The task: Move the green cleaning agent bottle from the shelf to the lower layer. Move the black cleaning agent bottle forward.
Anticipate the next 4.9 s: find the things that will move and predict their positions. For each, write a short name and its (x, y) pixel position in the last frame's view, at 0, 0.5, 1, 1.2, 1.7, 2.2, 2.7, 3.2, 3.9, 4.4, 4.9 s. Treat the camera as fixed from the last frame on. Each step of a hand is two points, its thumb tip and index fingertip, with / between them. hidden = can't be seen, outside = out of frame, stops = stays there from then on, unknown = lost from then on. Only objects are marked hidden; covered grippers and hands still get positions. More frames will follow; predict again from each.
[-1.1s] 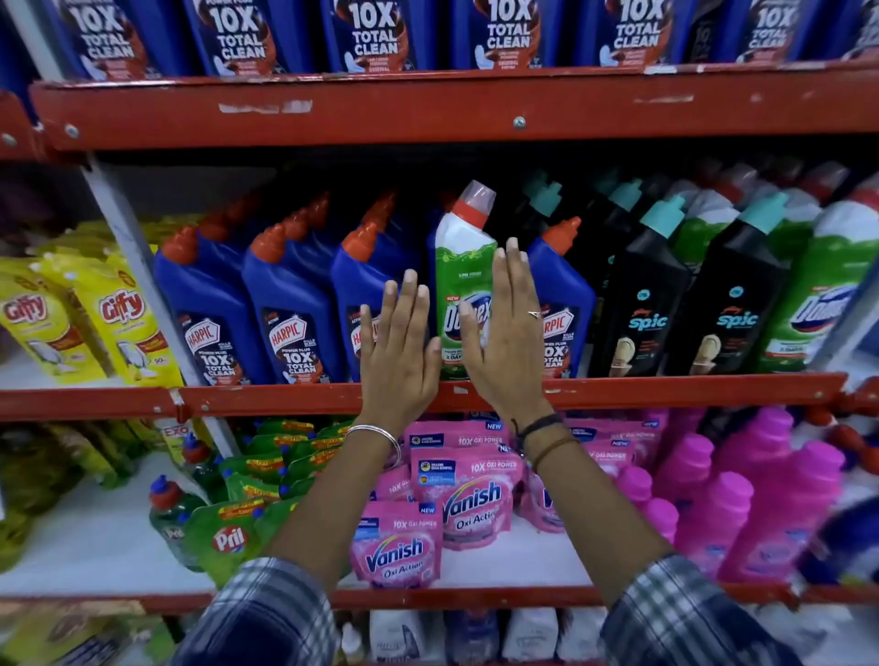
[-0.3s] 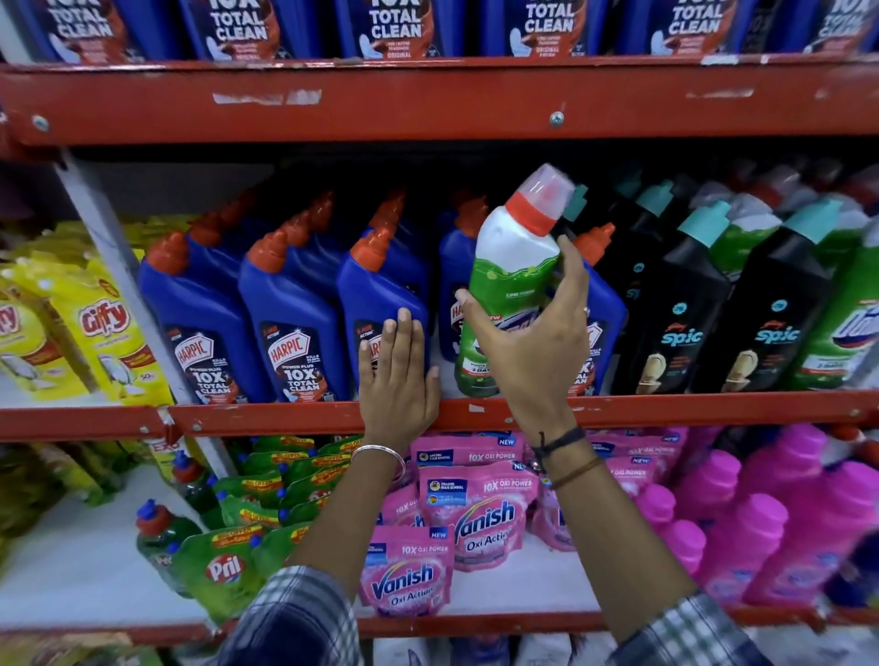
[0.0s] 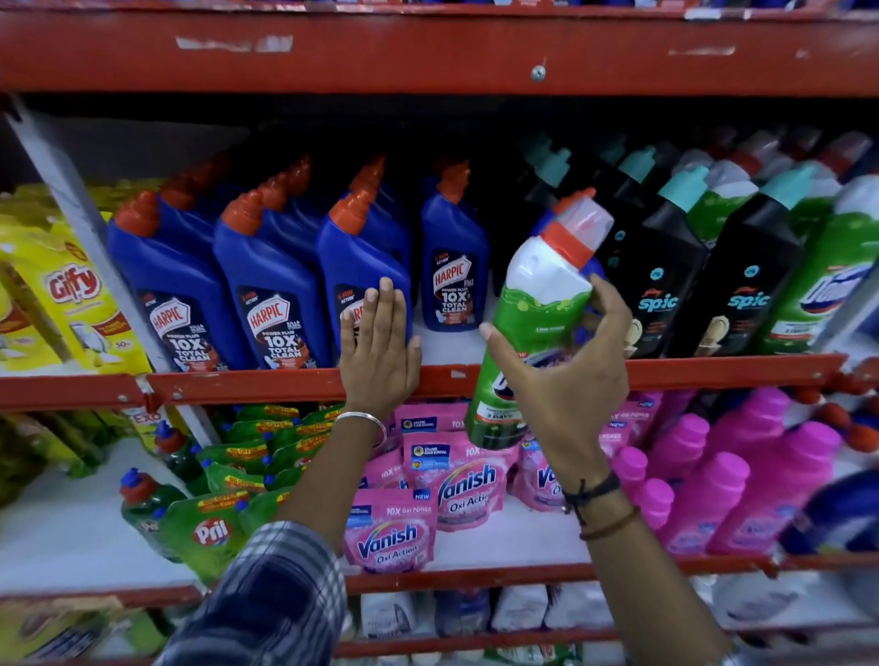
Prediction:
green and white Domex bottle: (533, 323) (515, 478) (501, 491) (501, 495) stops
blue Harpic bottle with orange cap: (588, 305) (588, 305) (588, 305) (588, 305) (561, 280) (491, 270) (456, 285) (464, 287) stops
black Spic bottle with teal cap: (743, 272) (743, 272) (743, 272) (743, 272) (743, 272) (743, 272) (743, 272) (743, 272) (746, 266) (772, 288) (601, 259)
right hand: (488, 321)/(590, 280) (487, 483)/(540, 449) (470, 501)/(521, 462) (486, 464)/(543, 444) (507, 326)/(598, 302) (450, 313)/(537, 282) (418, 321)/(505, 298) (546, 322)/(564, 311) (692, 299)/(786, 286) (699, 306)/(818, 298) (545, 293)/(638, 268)

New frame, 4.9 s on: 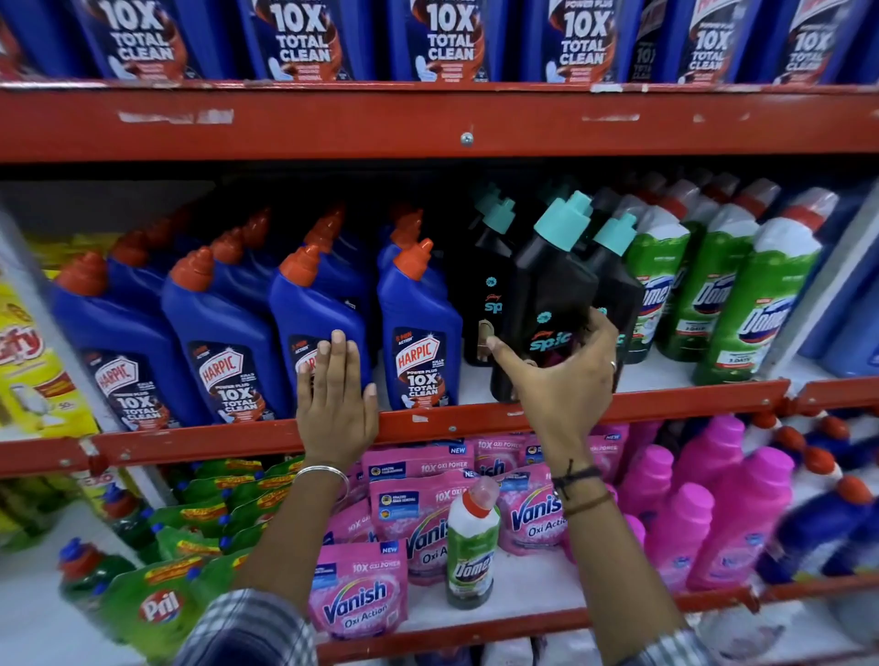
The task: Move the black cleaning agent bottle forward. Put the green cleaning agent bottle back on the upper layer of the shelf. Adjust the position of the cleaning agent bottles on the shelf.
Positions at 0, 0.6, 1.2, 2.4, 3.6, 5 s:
green and white Domex bottle: (472, 545) (472, 545) (472, 545) (553, 422) (697, 289) (715, 298)
black Spic bottle with teal cap: (545, 302) (508, 310) (506, 312) stops
left hand: (366, 378)/(344, 337) (366, 381)/(343, 338) (366, 380)/(343, 339) (366, 378)/(340, 340) (366, 379)/(342, 337) (431, 266)/(409, 229)
right hand: (495, 336)/(581, 309) (469, 336)/(555, 314) (461, 462)/(528, 431) (515, 453)/(580, 408) (655, 307)/(728, 282) (518, 224)/(535, 200)

